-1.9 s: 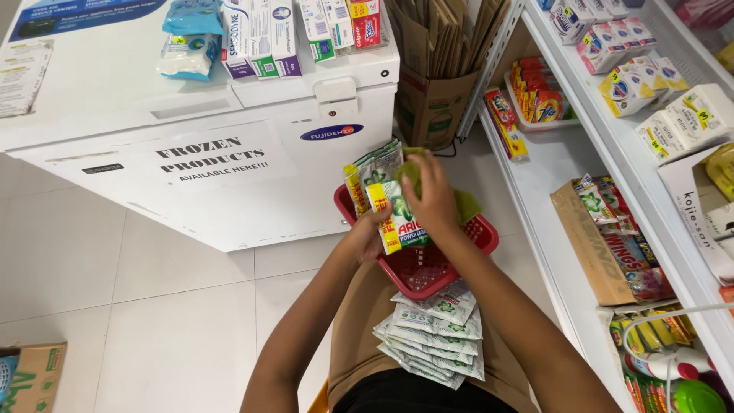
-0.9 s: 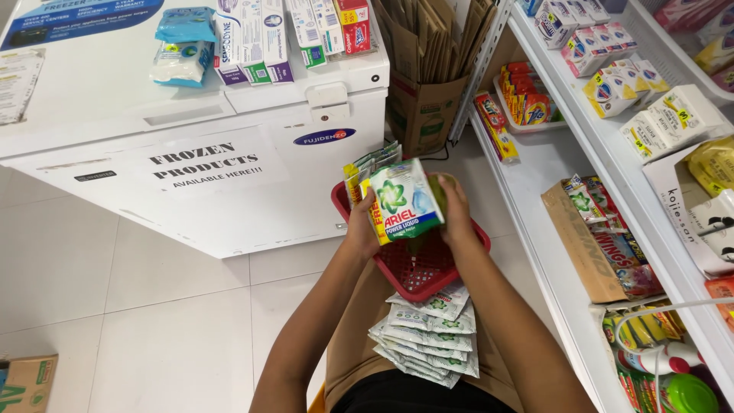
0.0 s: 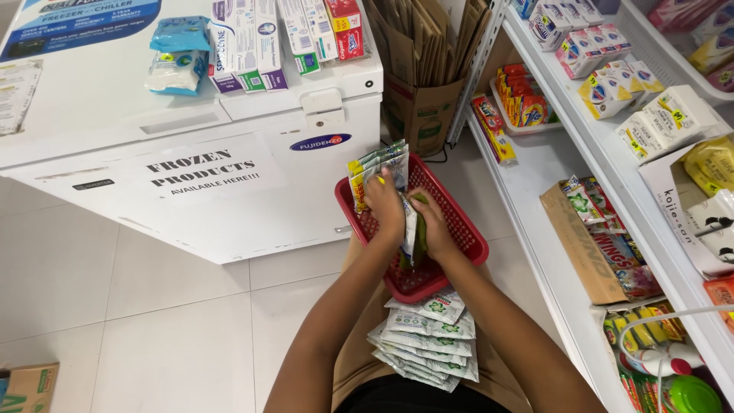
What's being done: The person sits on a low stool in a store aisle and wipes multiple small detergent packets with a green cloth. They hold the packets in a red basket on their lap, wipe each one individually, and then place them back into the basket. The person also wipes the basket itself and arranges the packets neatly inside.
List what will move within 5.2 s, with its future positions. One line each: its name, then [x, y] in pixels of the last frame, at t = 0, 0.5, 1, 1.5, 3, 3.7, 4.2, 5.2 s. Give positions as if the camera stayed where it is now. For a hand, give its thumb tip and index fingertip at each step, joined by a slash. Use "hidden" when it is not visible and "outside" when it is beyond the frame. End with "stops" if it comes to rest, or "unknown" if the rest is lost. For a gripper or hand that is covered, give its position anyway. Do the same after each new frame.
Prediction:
red plastic basket: [415, 227] [415, 227] [418, 221] [416, 221] [376, 231] [392, 242] stops
green cloth: [419, 235] [415, 247] [415, 265] [402, 273] [487, 256] [432, 242] [430, 241] [418, 204]
Ariel detergent packet: [407, 224] [393, 193] [389, 179] [385, 180] [365, 188] stops
Ariel detergent packet: [431, 306] [431, 306] [431, 306] [431, 306] [432, 290] [397, 226] [393, 201] [385, 225]
left hand: [385, 168]/[386, 180] [353, 157]/[347, 170] [372, 163]/[354, 169] [367, 176]/[355, 166] [330, 202]/[323, 195] [371, 195]/[338, 168] [381, 212]/[382, 201] [368, 211]/[379, 211]
right hand: [413, 196]/[406, 198] [399, 208]/[393, 205] [388, 253]/[393, 248] [377, 256]/[372, 253] [480, 278]/[470, 276] [423, 212]/[425, 212] [420, 209]/[421, 204] [399, 196]/[427, 182]

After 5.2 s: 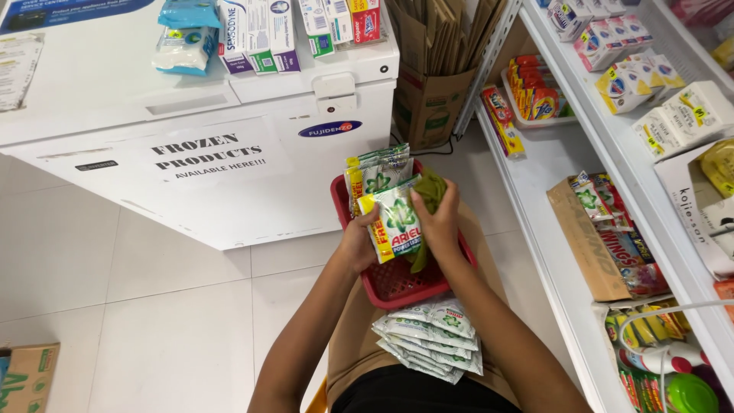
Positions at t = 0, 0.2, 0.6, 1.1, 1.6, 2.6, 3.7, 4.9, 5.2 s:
green cloth: [429, 201] [439, 222] [384, 231] [405, 227] [420, 233] [428, 238] [516, 313] [458, 234] [463, 256]
Ariel detergent packet: [395, 220] [396, 210] [374, 224] [382, 241] [397, 225] [385, 183] [373, 190] stops
Ariel detergent packet: [434, 318] [434, 318] [434, 318] [434, 318] [434, 318] [434, 318] [463, 287] [419, 239] [416, 241]
left hand: [377, 206]/[388, 206] [369, 196]/[375, 198] [359, 200]/[363, 202] [410, 212]/[398, 206] [385, 194]/[378, 193] [402, 203]/[399, 198] [441, 267]/[444, 263] [405, 229]/[418, 230] [397, 224]/[421, 230]
right hand: [410, 191]/[439, 178] [457, 189]/[443, 185] [378, 239]/[378, 212] [383, 231]/[410, 193] [411, 216]/[419, 199] [464, 198]/[465, 217] [505, 295]/[493, 286] [431, 198]/[427, 167] [422, 208]/[404, 192]

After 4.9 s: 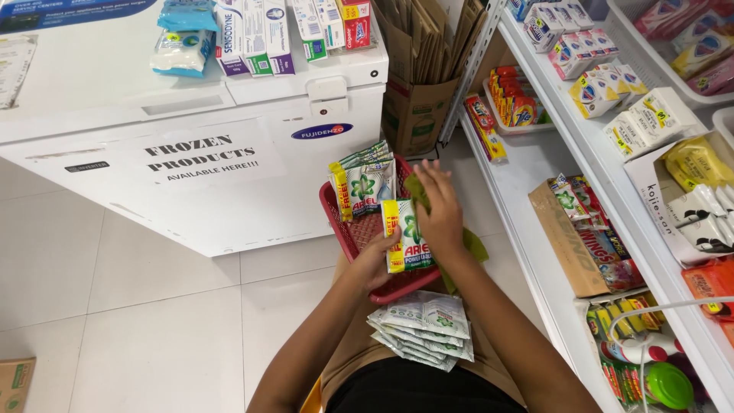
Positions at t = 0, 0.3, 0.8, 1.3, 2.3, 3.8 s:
green cloth: [447, 229] [453, 250] [460, 268] [395, 262] [426, 249] [473, 115]
Ariel detergent packet: [411, 235] [407, 238] [417, 235] [391, 230] [399, 239] [380, 194]
left hand: [397, 228]/[409, 229] [389, 223]/[412, 229] [392, 221]/[389, 219] [380, 228]/[404, 216] [402, 238]/[389, 204] [430, 309]/[440, 282]
right hand: [421, 196]/[417, 166] [412, 206]/[396, 190] [439, 221]/[446, 201] [381, 210]/[386, 202] [402, 201]/[413, 214] [500, 115]/[494, 108]

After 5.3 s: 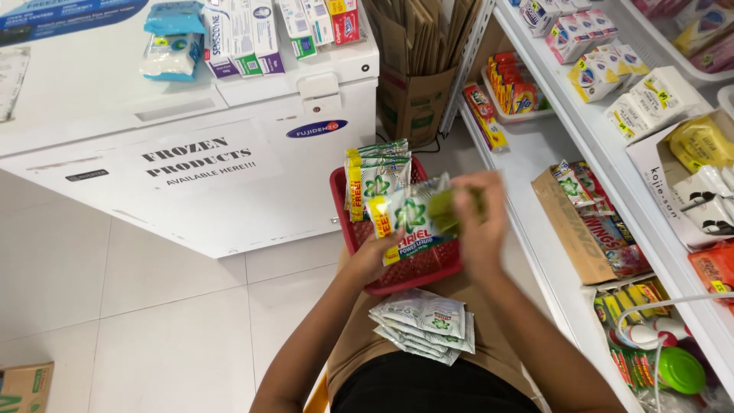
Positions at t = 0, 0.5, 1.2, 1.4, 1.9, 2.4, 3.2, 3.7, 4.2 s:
green cloth: [454, 209] [427, 225] [436, 192] [438, 199] [433, 200] [408, 174] [439, 265] [458, 240] [459, 191]
Ariel detergent packet: [409, 218] [401, 209] [403, 222] [411, 221] [395, 205] [375, 194] [380, 186] stops
Ariel detergent packet: [422, 313] [422, 313] [422, 313] [422, 313] [422, 313] [422, 313] [411, 314] [433, 268] [404, 220]
left hand: [401, 232]/[405, 224] [367, 211]/[399, 213] [366, 214]/[395, 214] [395, 222]/[396, 224] [378, 217]/[351, 199] [382, 218]/[367, 212] [398, 225]/[392, 218] [391, 224]/[429, 230] [386, 228]/[392, 223]
right hand: [460, 191]/[459, 182] [380, 244]/[379, 217] [429, 197]/[434, 178] [431, 205]/[439, 183] [436, 198]/[421, 180] [416, 179]/[411, 150] [430, 327]/[406, 295] [451, 250]/[446, 238] [456, 177]/[465, 176]

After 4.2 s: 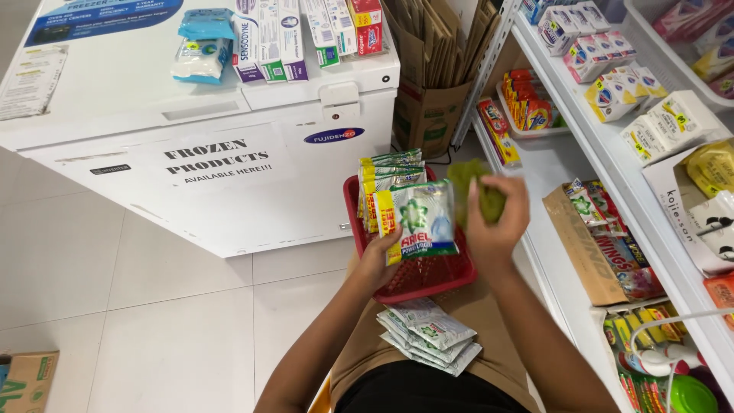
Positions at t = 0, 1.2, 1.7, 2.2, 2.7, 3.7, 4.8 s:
green cloth: [476, 193] [414, 199] [451, 181] [376, 211] [390, 213] [408, 199] [473, 276]
Ariel detergent packet: [416, 223] [396, 214] [429, 217] [396, 251] [403, 257] [389, 218] [388, 192]
Ariel detergent packet: [434, 324] [434, 324] [434, 324] [434, 324] [434, 324] [434, 324] [416, 317]
left hand: [398, 228]/[405, 225] [378, 213]/[397, 209] [394, 215]/[399, 208] [394, 209]/[391, 203] [404, 211]/[393, 196] [440, 247]/[437, 255] [435, 255]/[432, 258]
right hand: [473, 180]/[482, 179] [394, 221]/[399, 207] [457, 183]/[453, 182] [388, 226]/[383, 198] [384, 225]/[390, 200] [415, 198]/[415, 186] [421, 340]/[426, 307]

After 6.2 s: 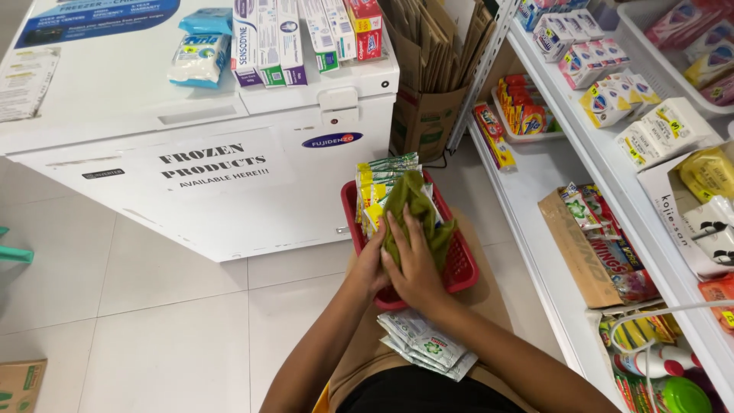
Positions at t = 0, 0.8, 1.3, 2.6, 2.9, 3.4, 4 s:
green cloth: [415, 216] [408, 195] [448, 221] [432, 196] [442, 233] [455, 293] [472, 253]
Ariel detergent packet: [381, 229] [400, 238] [409, 236] [394, 219] [392, 214] [394, 216] [383, 221]
Ariel detergent packet: [427, 338] [427, 338] [427, 338] [427, 338] [427, 338] [408, 335] [428, 272]
left hand: [381, 218]/[404, 217] [390, 227]/[406, 227] [398, 228]/[400, 226] [404, 240]/[401, 226] [405, 240]/[402, 230] [412, 242]/[414, 238] [399, 249]/[419, 254]
right hand: [383, 252]/[385, 213] [403, 181]/[409, 174] [431, 222]/[439, 194] [433, 206]/[439, 173] [455, 227]/[449, 217] [407, 346]/[412, 327] [444, 246]/[441, 241]

